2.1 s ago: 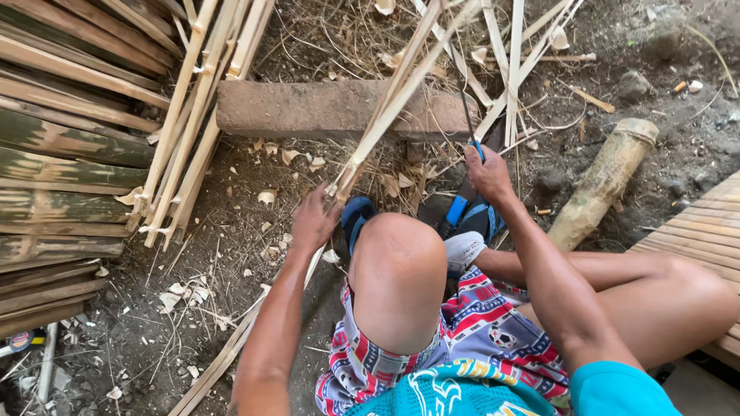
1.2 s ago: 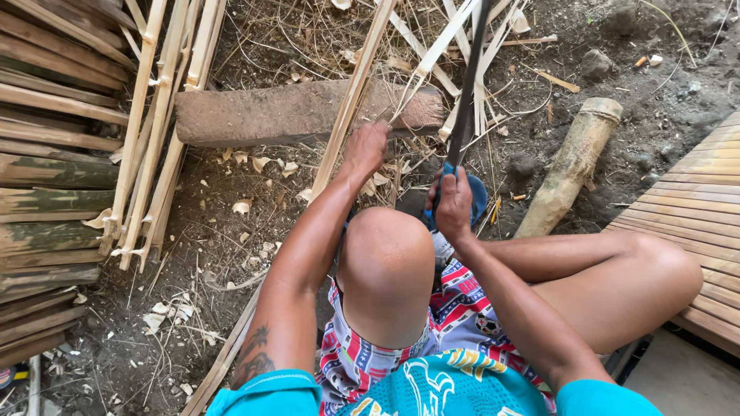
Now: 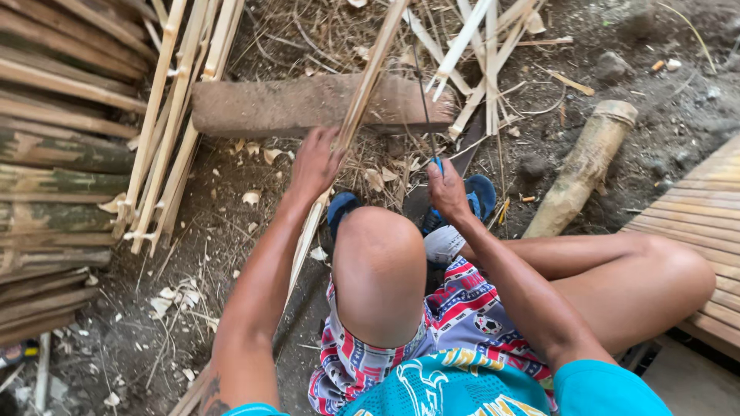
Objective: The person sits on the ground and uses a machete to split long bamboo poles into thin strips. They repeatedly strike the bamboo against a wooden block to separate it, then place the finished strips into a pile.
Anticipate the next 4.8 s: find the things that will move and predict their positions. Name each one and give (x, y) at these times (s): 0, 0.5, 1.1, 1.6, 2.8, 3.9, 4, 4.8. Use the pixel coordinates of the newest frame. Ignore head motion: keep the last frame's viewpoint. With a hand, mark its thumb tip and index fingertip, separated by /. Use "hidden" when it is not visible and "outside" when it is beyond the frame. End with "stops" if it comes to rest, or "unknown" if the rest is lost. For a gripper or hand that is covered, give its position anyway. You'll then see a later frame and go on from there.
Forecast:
machete with blue handle: (425, 110) (363, 111) (391, 79) (386, 97) (333, 147) (326, 153) (330, 167) (329, 173)
long bamboo strip: (338, 156) (315, 199) (301, 224) (303, 218) (308, 212) (320, 203) (309, 217) (328, 192)
left hand: (342, 149)/(335, 127) (316, 202)/(322, 208) (300, 227)/(299, 229) (301, 228)/(298, 222) (307, 220)/(297, 213) (320, 213)/(320, 228) (309, 220)/(308, 228) (330, 194)/(328, 203)
right hand: (431, 164)/(433, 175) (397, 157)/(418, 159) (419, 120)/(440, 123) (420, 139)/(446, 134) (372, 175)/(393, 169) (369, 186)/(390, 181) (389, 186)/(405, 180) (381, 192)/(402, 180)

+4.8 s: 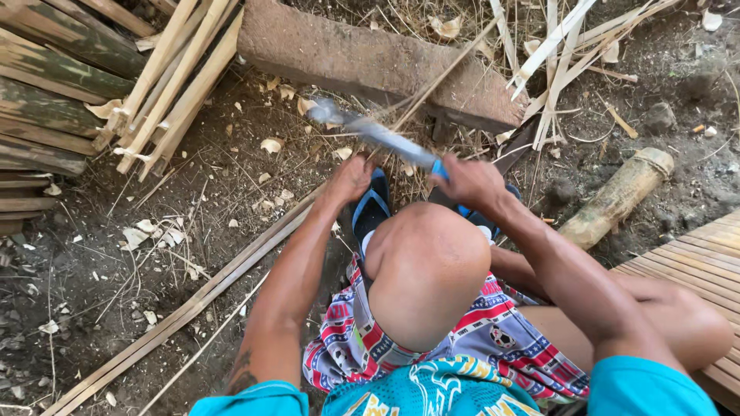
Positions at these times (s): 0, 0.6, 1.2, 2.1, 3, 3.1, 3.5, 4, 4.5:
machete with blue handle: (387, 139) (432, 82) (424, 98) (489, 71) (425, 126) (416, 100) (367, 126) (400, 79) (419, 76)
long bamboo strip: (370, 158) (288, 198) (254, 189) (375, 128) (346, 155) (345, 152) (351, 157) (339, 168) (336, 175)
left hand: (373, 161)/(366, 169) (350, 169)/(357, 179) (310, 148)/(298, 132) (364, 126)/(366, 128) (300, 96)/(330, 108) (326, 125)/(347, 141) (352, 169)/(355, 166) (336, 189)/(331, 181) (325, 196)/(321, 193)
right hand: (438, 174)/(458, 167) (455, 132)/(468, 129) (443, 136)/(457, 130) (481, 148)/(484, 154) (470, 180)/(482, 166) (458, 163)/(468, 149) (418, 155)/(440, 151) (436, 126)/(456, 135) (456, 129)/(476, 131)

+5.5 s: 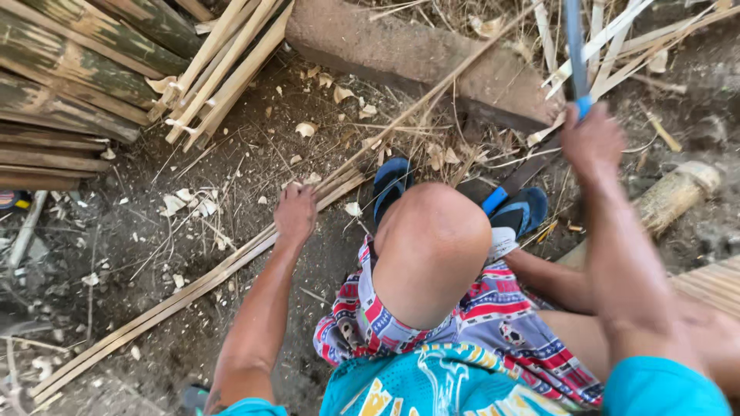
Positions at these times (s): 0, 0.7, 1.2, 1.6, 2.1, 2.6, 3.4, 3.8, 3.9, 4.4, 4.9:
machete with blue handle: (575, 49) (442, 93) (410, 124) (347, 147) (451, 49) (499, 36) (496, 45) (477, 60) (477, 59) (406, 121) (406, 123)
long bamboo strip: (358, 154) (393, 134) (417, 128) (379, 100) (418, 97) (408, 110) (397, 119) (393, 129) (388, 127) (395, 143) (389, 152)
left hand: (317, 190)/(313, 181) (377, 161)/(366, 163) (379, 168)/(375, 174) (335, 162)/(335, 173) (397, 139)/(399, 142) (351, 184)/(348, 182) (356, 173)/(350, 170) (352, 175)/(345, 170) (347, 176)/(343, 180) (365, 183)/(362, 185) (368, 173)/(367, 163)
right hand: (570, 104)/(585, 122) (477, 139)/(497, 140) (453, 167)/(472, 163) (416, 154)/(431, 148) (469, 106)/(490, 112) (523, 95)/(544, 103) (510, 101)/(532, 107) (491, 125)/(512, 129) (501, 114)/(525, 119) (456, 171)/(473, 169) (453, 169)/(471, 165)

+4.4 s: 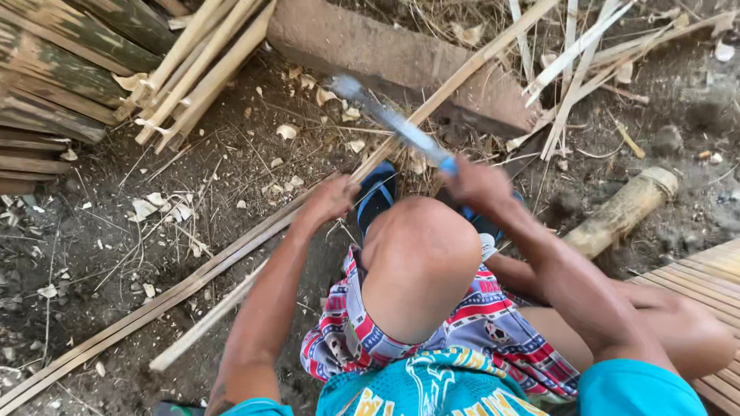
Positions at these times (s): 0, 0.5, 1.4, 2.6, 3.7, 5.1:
machete with blue handle: (399, 125) (400, 127) (402, 133) (529, 47) (406, 110) (489, 62)
long bamboo strip: (387, 147) (381, 155) (390, 143) (350, 175) (366, 160) (291, 183)
left hand: (356, 186)/(353, 188) (359, 177)/(359, 166) (378, 161)/(375, 156) (355, 189)/(344, 173) (373, 162)/(375, 166) (316, 169)/(311, 156)
right hand: (448, 177)/(465, 175) (446, 176)/(463, 171) (452, 174)/(472, 168) (534, 104)/(552, 110) (447, 156)/(466, 157) (503, 115)/(521, 124)

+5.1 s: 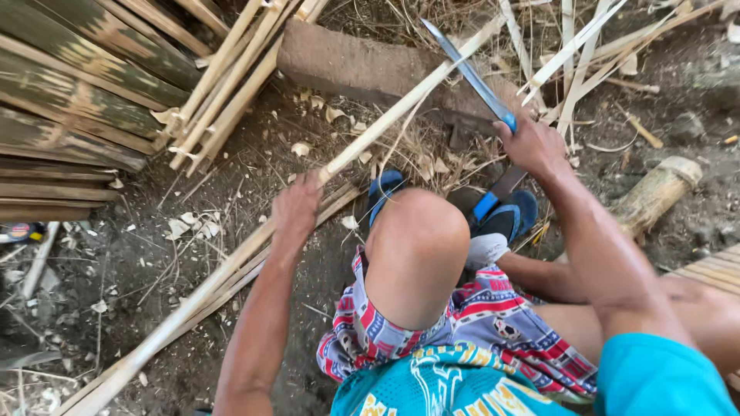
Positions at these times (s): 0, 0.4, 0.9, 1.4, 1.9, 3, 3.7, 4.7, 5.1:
machete with blue handle: (472, 76) (462, 71) (466, 70) (482, 68) (452, 36) (453, 19) (467, 51) (434, 52) (447, 15)
long bamboo strip: (295, 202) (176, 58) outside outside outside outside outside outside outside
left hand: (318, 188)/(312, 176) (225, 51)/(224, 39) outside outside outside outside outside outside outside
right hand: (490, 124)/(510, 131) (482, 143)/(494, 155) (477, 147)/(485, 166) (487, 154)/(495, 138) (467, 122)/(478, 116) (463, 112)/(472, 101) (469, 119)/(476, 114) (454, 128)/(450, 130) (473, 128)/(467, 141)

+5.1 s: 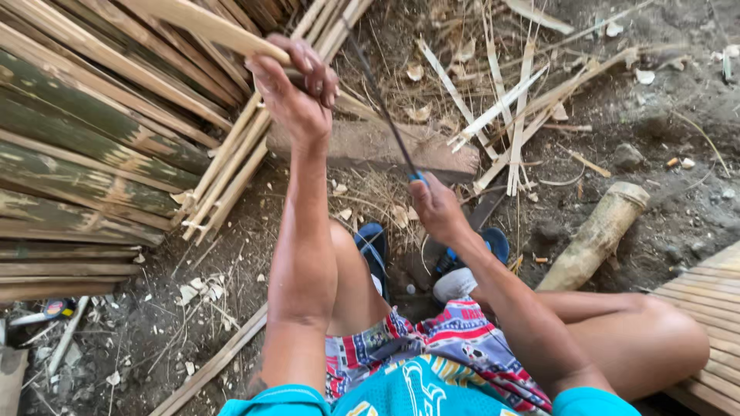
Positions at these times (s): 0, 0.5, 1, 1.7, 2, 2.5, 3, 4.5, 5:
machete with blue handle: (384, 110) (422, 149) (430, 150) (425, 150) (368, 124) (428, 135) (408, 128) (334, 220) (320, 199)
long bamboo strip: (266, 51) (269, 48) (274, 42) (273, 41) (272, 39) (250, 37) (180, 136) outside outside
left hand: (257, 64)/(304, 63) (251, 64)/(305, 64) (263, 64)/(307, 30) (283, 50)/(305, 44) (278, 45)/(290, 34) (258, 39)/(264, 26) (330, 122)/(322, 103) (276, 315)/(281, 321) (277, 228)/(274, 223)
right hand: (419, 189)/(420, 200) (427, 181)/(427, 192) (443, 192)/(443, 211) (438, 193)/(440, 212) (401, 191)/(404, 200) (440, 179)/(440, 194) (432, 183)/(437, 198) (362, 237)/(376, 233) (340, 223)/(356, 216)

